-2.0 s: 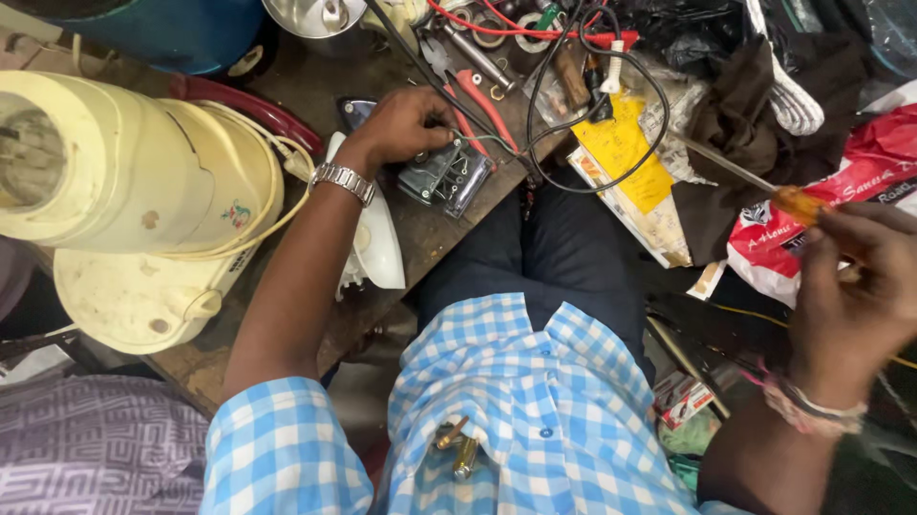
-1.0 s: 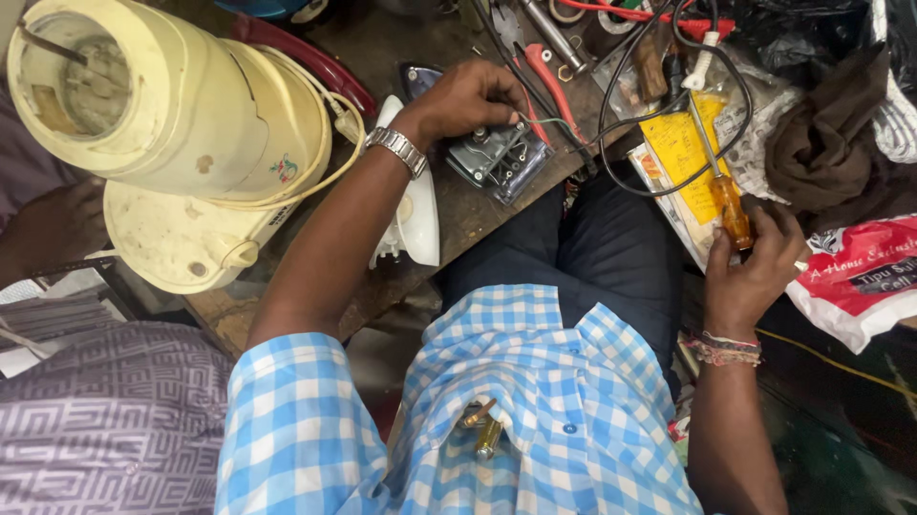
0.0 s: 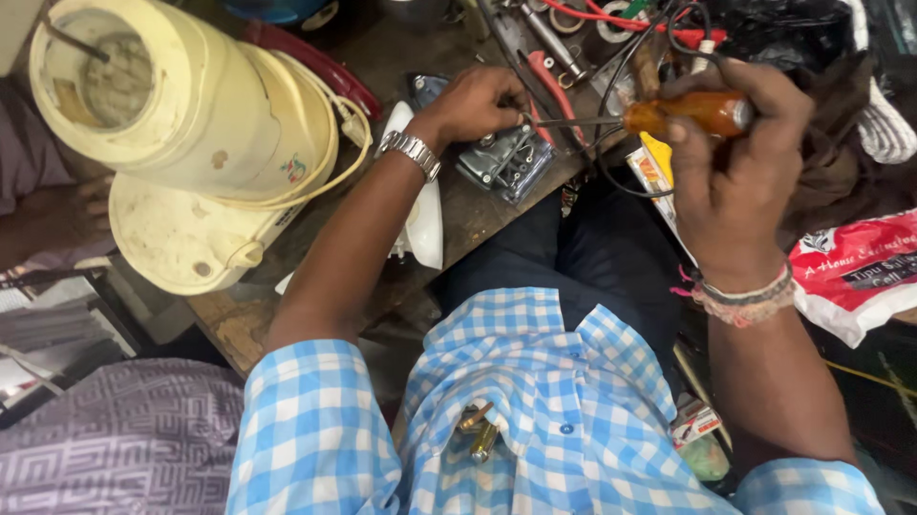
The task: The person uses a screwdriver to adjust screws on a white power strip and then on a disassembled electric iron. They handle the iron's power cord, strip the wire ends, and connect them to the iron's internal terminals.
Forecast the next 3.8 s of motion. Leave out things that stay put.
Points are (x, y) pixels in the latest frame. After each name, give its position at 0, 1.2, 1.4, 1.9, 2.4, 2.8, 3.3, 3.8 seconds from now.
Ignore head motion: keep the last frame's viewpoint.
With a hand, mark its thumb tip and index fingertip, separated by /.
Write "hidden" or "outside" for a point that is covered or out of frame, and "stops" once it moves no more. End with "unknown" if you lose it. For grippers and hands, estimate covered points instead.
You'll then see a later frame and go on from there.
orange-handled screwdriver: (638, 119) (557, 85) (546, 82) (539, 90) (533, 98) (541, 77) (552, 87) (544, 82)
right hand: (681, 115)/(739, 78) (547, 100)/(572, 62) (555, 107)/(565, 60) unknown

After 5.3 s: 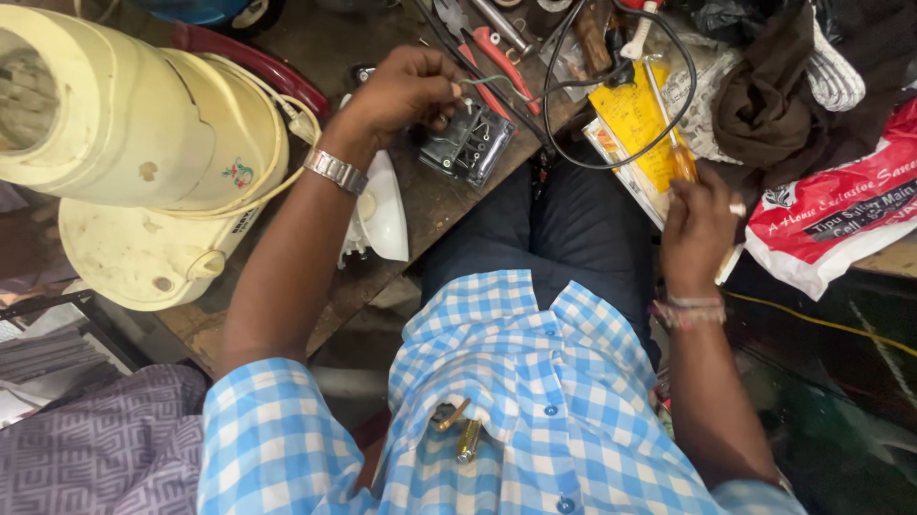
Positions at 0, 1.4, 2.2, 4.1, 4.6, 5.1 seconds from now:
orange-handled screwdriver: (678, 146) (661, 135) stops
left hand: (455, 89)/(457, 89) (470, 96)/(472, 90) (480, 96)/(475, 101) (462, 37)/(451, 32) (458, 34)/(448, 31) unknown
right hand: (680, 198)/(683, 186) (482, 110)/(488, 85) (488, 95)/(486, 88) (456, 129)/(452, 112) (492, 92)/(492, 73) (445, 129)/(458, 116)

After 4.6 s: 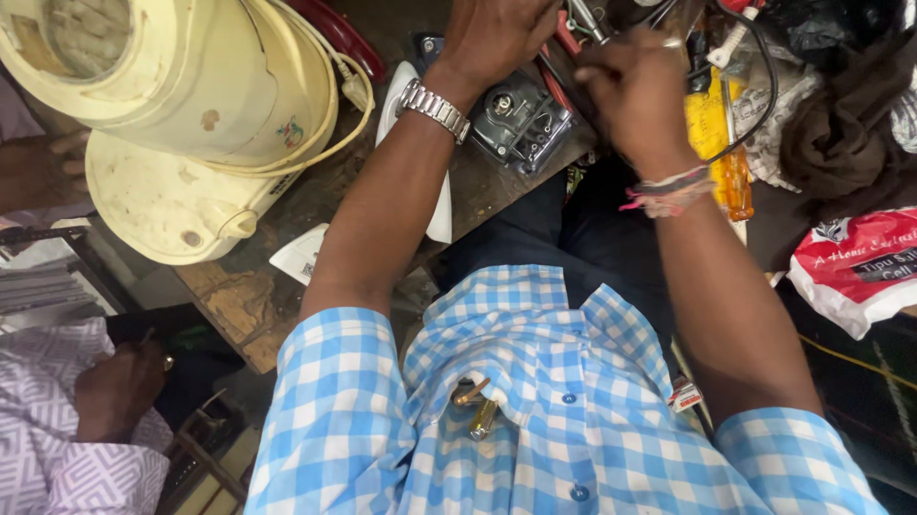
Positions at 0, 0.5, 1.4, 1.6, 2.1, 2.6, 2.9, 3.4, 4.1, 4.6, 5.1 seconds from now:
white cord sleeve: (732, 39) (732, 39) (732, 39) (732, 39) (739, 56) (742, 39) (689, 23) outside (622, 65) (609, 67) (604, 77)
thin black looped cable: (719, 154) (719, 154) (719, 154) (719, 154) (693, 170) (722, 169) (727, 172) (763, 185) (802, 178) stops
right hand: (579, 80)/(584, 59) (521, 109)/(537, 98) (662, 44)/(665, 34) (758, 52)/(758, 37) (758, 41)/(749, 34) (751, 61)/(756, 28) (718, 72)/(739, 36) (890, 22)/(909, 14) (689, 62)/(690, 43) (634, 98)/(640, 110) (601, 115)/(591, 125)

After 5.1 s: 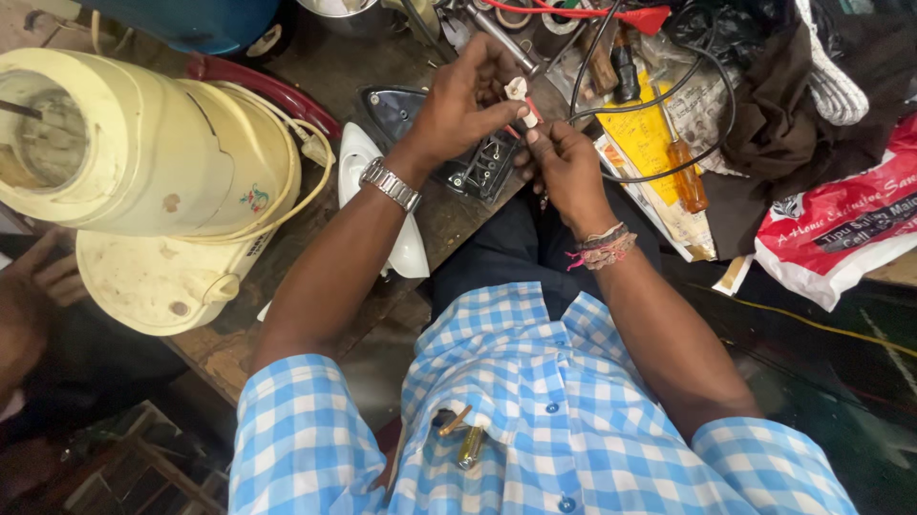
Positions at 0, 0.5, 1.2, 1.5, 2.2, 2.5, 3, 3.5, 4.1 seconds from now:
white cord sleeve: (521, 102) (525, 97) (519, 89) (466, 45) (468, 95) (470, 120) (472, 155) stops
white braided power cord: (834, 83) (834, 83) (834, 83) (834, 83) (834, 83) (834, 83) (834, 83) (834, 83) outside
left hand: (522, 107)/(511, 71) (518, 92)/(509, 73) (498, 70)/(505, 45) (453, 38)/(445, 8) (476, 79)/(464, 58) (476, 152)/(480, 110) (116, 45)/outside (209, 149)/(192, 51) (583, 270)/(604, 228)
right hand: (532, 134)/(526, 144) (532, 132)/(527, 138) (527, 119)/(531, 126) (529, 158)/(534, 160) (587, 131)/(587, 93) (592, 209)/(591, 180) (642, 215)/(644, 186) (784, 174)/(797, 157) outside

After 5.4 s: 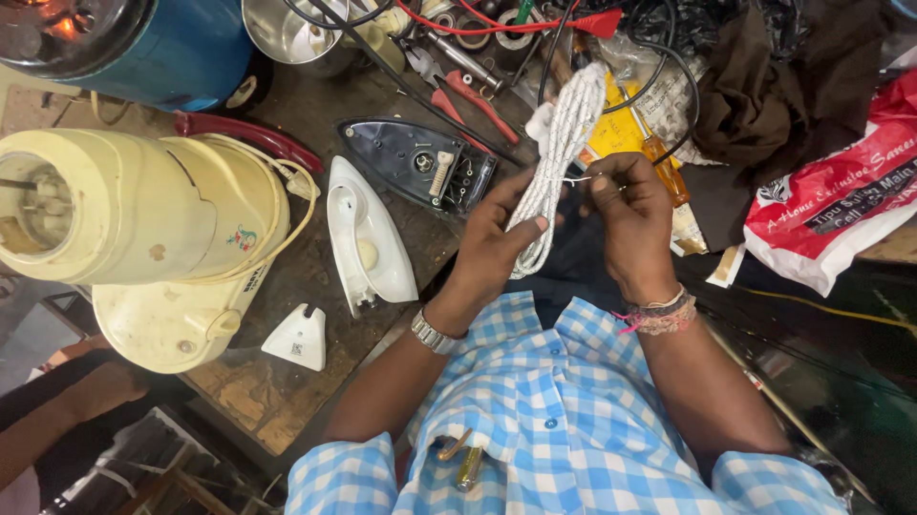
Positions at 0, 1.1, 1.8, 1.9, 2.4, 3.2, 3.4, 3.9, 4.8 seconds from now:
white braided power cord: (556, 164) (564, 220) (544, 263) (526, 256) (531, 236) (568, 207) (608, 208) (603, 264) (501, 282)
white twist tie: (576, 179) hidden (567, 251) (551, 249) (636, 207) (779, 136) stops
left hand: (544, 222)/(543, 167) (493, 208)/(576, 258) (442, 196)/(521, 197) (455, 225)/(548, 197) (516, 261)/(545, 225) (517, 233)/(519, 220) (501, 229)/(503, 211) (559, 284)/(592, 271) (446, 231)/(455, 234)
right hand: (595, 175)/(595, 170) (592, 222)/(592, 210) (575, 254)/(566, 243) (565, 258)/(554, 245) (701, 202)/(713, 205) (583, 242)/(580, 218) (620, 236)/(614, 214) (625, 278)/(603, 256) (457, 59)/(458, 48)

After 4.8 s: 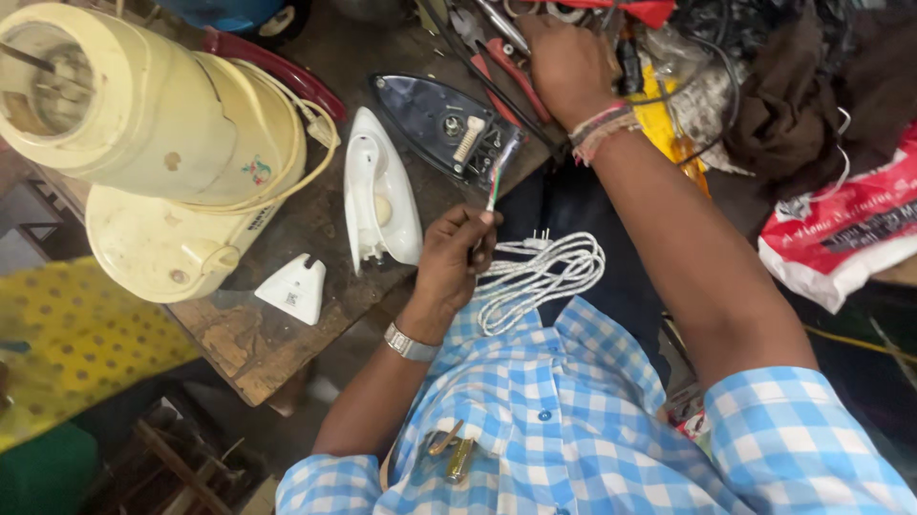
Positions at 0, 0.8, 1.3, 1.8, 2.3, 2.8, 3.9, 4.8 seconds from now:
black tape roll: hidden (545, 83) (571, 234) (556, 242) (551, 240) (554, 236) stops
left hand: (486, 217)/(494, 222) (507, 208)/(511, 205) (544, 231)/(544, 213) (545, 227)/(549, 225) (553, 230)/(557, 215) (556, 225)/(562, 211) (552, 225)/(559, 203) (551, 223)/(558, 201)
right hand: (525, 44)/(528, 33) (562, 101)/(559, 86) (573, 261)/(578, 237) (564, 264)/(578, 229) (566, 260)/(583, 246) (572, 255)/(592, 230) (587, 251)/(595, 250) (587, 247)/(596, 245)

